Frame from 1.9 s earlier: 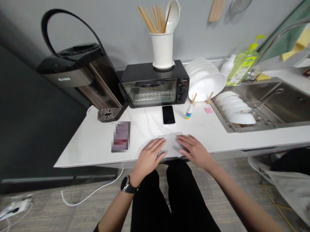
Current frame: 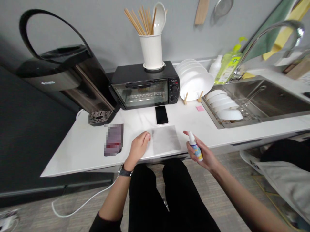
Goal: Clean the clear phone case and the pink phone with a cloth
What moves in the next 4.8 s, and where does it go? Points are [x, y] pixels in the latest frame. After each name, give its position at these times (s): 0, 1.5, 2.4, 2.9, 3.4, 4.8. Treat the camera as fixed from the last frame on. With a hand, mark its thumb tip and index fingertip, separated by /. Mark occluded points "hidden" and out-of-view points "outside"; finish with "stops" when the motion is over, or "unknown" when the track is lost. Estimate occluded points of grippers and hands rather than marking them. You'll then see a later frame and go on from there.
small spray bottle: [196, 148] hidden hidden [188, 105] stops
pink phone with black screen: [161, 115] [161, 115] [161, 115] [162, 111] [163, 114] [163, 109]
left hand: [149, 135]/[150, 142] [154, 139]/[153, 144] [158, 134]/[157, 130] [169, 117]/[158, 115] [160, 123]/[158, 110] [164, 115]/[157, 104]
right hand: [194, 139]/[183, 136] [170, 140]/[162, 133] unknown

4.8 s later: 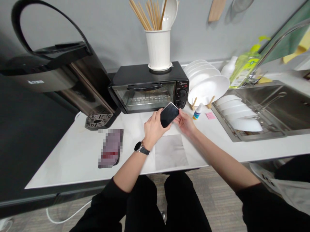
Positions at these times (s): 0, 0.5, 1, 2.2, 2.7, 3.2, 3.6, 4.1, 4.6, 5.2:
gray cleaning cloth: [170, 151] [170, 151] [170, 151] [170, 151] [170, 151] [170, 151] [173, 153] [196, 125] [170, 148] [169, 149]
pink phone with black screen: [169, 115] [171, 114] [153, 108] [165, 122] stops
clear phone case: [170, 115] [171, 116] [170, 118] [179, 122] [176, 126] [162, 142] [147, 150] [168, 149] [164, 151] [174, 149]
left hand: [170, 123]/[162, 109] [172, 125]/[165, 107] [162, 116]/[149, 101] [167, 130]/[169, 119] [166, 127]/[168, 119] [158, 146]/[154, 132] [144, 155]/[140, 142] [171, 154]/[160, 137] [166, 161]/[157, 138] [164, 161]/[159, 137]
right hand: [178, 108]/[175, 112] [177, 108]/[177, 112] [182, 106]/[179, 112] [186, 104]/[183, 114] [182, 108]/[180, 117] [178, 130]/[176, 128] [182, 140]/[185, 141] [200, 135]/[199, 139] [171, 158]/[170, 146] [161, 174]/[160, 154]

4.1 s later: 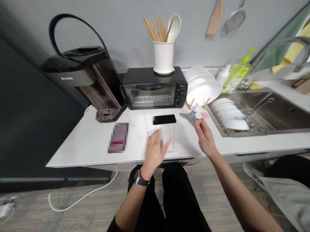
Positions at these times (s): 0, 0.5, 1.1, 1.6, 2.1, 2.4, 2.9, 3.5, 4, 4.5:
gray cleaning cloth: [190, 117] [168, 138] [167, 138] [167, 138] [174, 133] [174, 138] [168, 138] [169, 137] [181, 134] [180, 138]
left hand: [169, 144]/[161, 129] [165, 149]/[158, 130] [163, 150]/[160, 129] stops
right hand: [193, 126]/[192, 131] [169, 147]/[168, 137] [160, 159]/[160, 144] [159, 157]/[160, 144] [164, 150]/[168, 138] [168, 156]/[166, 148] [157, 156]/[159, 145] [158, 152]/[160, 143] [173, 146]/[174, 138] [177, 151]/[174, 145]

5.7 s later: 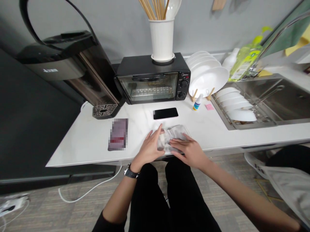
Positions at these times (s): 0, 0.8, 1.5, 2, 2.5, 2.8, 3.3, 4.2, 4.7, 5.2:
gray cleaning cloth: [175, 135] [186, 132] [185, 130] [186, 131] [174, 134] [180, 129] [186, 129] [169, 133] [175, 129] [180, 129]
right hand: [172, 151]/[169, 144] [181, 142]/[179, 135] [175, 141]/[176, 133] [180, 144]/[177, 138] [167, 151]/[166, 143] [170, 143]/[172, 132] [178, 141]/[178, 133] [158, 153]/[159, 142] [163, 146]/[165, 135] [171, 142]/[172, 132]

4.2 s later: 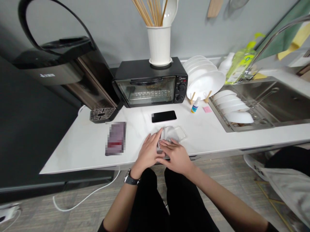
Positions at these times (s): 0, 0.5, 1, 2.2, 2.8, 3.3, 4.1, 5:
gray cleaning cloth: [168, 137] [173, 132] [179, 132] [179, 132] [180, 132] [187, 133] [174, 135] [180, 136]
right hand: [157, 157]/[158, 146] [162, 149]/[164, 138] [170, 145]/[171, 135] [170, 147]/[172, 136] [172, 148]/[172, 136] [183, 145]/[180, 138] [161, 153]/[165, 139] [179, 149]/[175, 144]

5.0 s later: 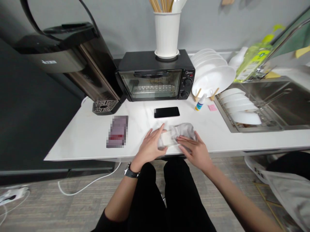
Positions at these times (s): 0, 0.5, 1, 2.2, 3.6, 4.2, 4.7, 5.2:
gray cleaning cloth: [182, 133] [175, 134] [172, 136] [175, 135] [179, 131] [171, 133] [172, 132] [179, 129]
right hand: [180, 146]/[176, 141] [171, 152]/[167, 144] [163, 155]/[162, 145] [171, 152]/[170, 143] [166, 147]/[168, 135] [160, 151]/[162, 139] [160, 148]/[163, 136] [168, 143]/[171, 131]

